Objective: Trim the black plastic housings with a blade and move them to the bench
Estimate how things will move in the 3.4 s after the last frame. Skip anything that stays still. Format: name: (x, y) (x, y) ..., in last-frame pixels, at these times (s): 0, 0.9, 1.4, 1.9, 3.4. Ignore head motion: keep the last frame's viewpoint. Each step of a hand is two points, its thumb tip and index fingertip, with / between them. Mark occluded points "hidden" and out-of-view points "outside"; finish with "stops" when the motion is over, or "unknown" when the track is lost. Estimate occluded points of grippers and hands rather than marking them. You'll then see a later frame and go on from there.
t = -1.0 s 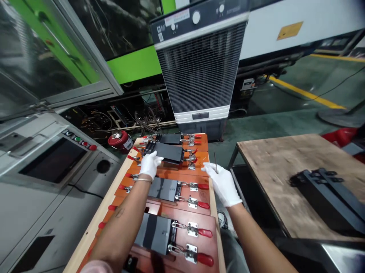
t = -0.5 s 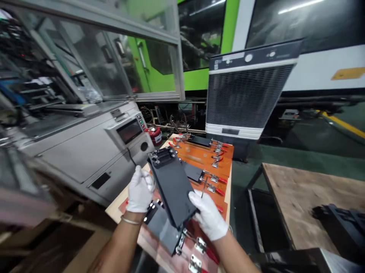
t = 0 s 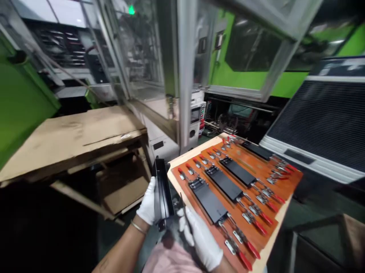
black plastic housing: (163, 194) (134, 226) (144, 222) (150, 221) (152, 208)
thin metal trimming blade: (184, 208) (146, 215) (156, 203) (165, 182) (158, 222)
left hand: (156, 180)/(164, 186) (128, 204)/(134, 209) (139, 201)/(145, 206) (146, 200)/(154, 207) (148, 190)/(152, 192)
right hand: (188, 208)/(178, 219) (152, 217)/(156, 231) (165, 209)/(170, 219) (172, 182)/(177, 191) (172, 218)/(172, 226)

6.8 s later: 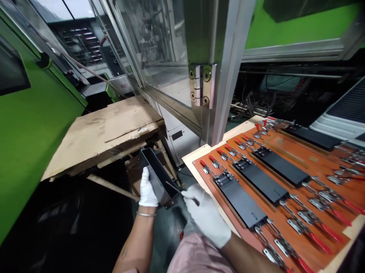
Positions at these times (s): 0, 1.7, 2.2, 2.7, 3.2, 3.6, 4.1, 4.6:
black plastic housing: (159, 177) hidden hidden (177, 191) (176, 191) (174, 188) stops
thin metal trimming blade: (177, 190) (185, 187) (183, 193) (179, 208) (182, 211) (182, 214) (182, 214) (185, 210)
right hand: (185, 200)/(182, 205) (199, 193)/(194, 195) (197, 194)/(193, 200) (198, 205)/(194, 213) (199, 208)/(194, 219) (199, 212)/(195, 224) (197, 214)/(198, 225) (200, 212)/(194, 220)

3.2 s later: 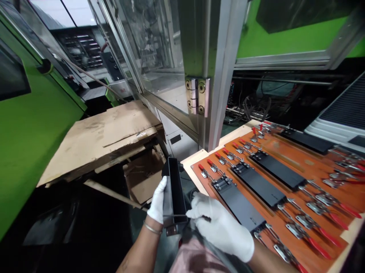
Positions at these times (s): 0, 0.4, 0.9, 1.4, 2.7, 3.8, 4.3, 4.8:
black plastic housing: (175, 196) (172, 193) (171, 193) (170, 192) (179, 208) (178, 218) (180, 205) (173, 200)
thin metal trimming blade: (180, 216) (180, 219) (180, 220) (183, 215) (187, 203) (192, 205) (187, 177) (178, 178)
left hand: (168, 179)/(177, 184) (166, 177)/(174, 180) (163, 177)/(169, 176) (160, 179)/(164, 175) (173, 185)/(178, 187) (174, 201)/(184, 200) (181, 190)/(182, 194) (175, 190)/(177, 192)
right hand: (197, 214)/(192, 225) (197, 218)/(193, 230) (195, 220)/(196, 231) (198, 218)/(192, 225) (205, 206)/(197, 210) (195, 198)/(188, 183) (190, 180)/(188, 183) (181, 186)/(176, 192)

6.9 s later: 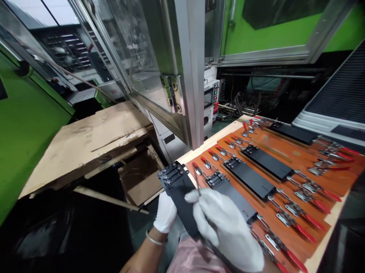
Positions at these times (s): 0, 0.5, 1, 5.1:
black plastic housing: (182, 199) (182, 193) (181, 186) (171, 193)
thin metal trimming blade: (198, 188) (180, 179) (177, 183) (187, 183)
left hand: (181, 189)/(184, 192) (182, 192)/(184, 199) (181, 190)/(183, 198) (166, 184)/(169, 188)
right hand: (197, 193)/(187, 201) (187, 188)/(183, 195) (186, 188)/(182, 195) (195, 186)/(190, 193)

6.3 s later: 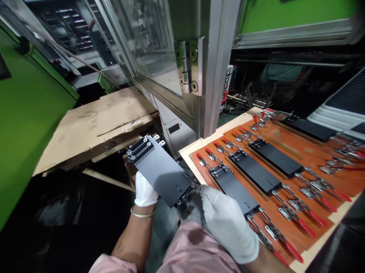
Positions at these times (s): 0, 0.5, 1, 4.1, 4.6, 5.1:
black plastic housing: (161, 171) (161, 173) (157, 172) (155, 173) (155, 175) (152, 172)
thin metal trimming blade: (195, 190) (193, 193) (193, 190) (190, 190) (186, 190) (183, 190)
left hand: (147, 164)/(158, 163) (154, 164)/(160, 163) (155, 167)/(159, 168) (150, 167)/(153, 167) (147, 167)/(152, 171) (145, 167)/(150, 171)
right hand: (207, 194)/(197, 189) (205, 196)/(197, 193) (204, 195)/(195, 191) (201, 204)/(195, 202) unknown

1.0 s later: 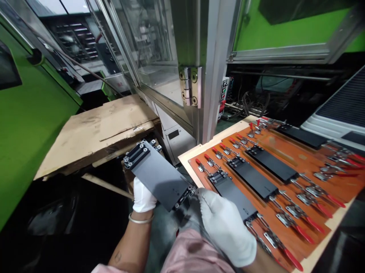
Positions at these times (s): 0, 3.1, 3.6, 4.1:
thin metal trimming blade: (193, 193) (190, 193) (187, 193) (184, 193)
left hand: (156, 171)/(160, 172) (152, 170)/(155, 171) (149, 170)/(153, 174) (147, 171)/(151, 174)
right hand: (204, 199)/(195, 195) (201, 206)/(195, 206) unknown

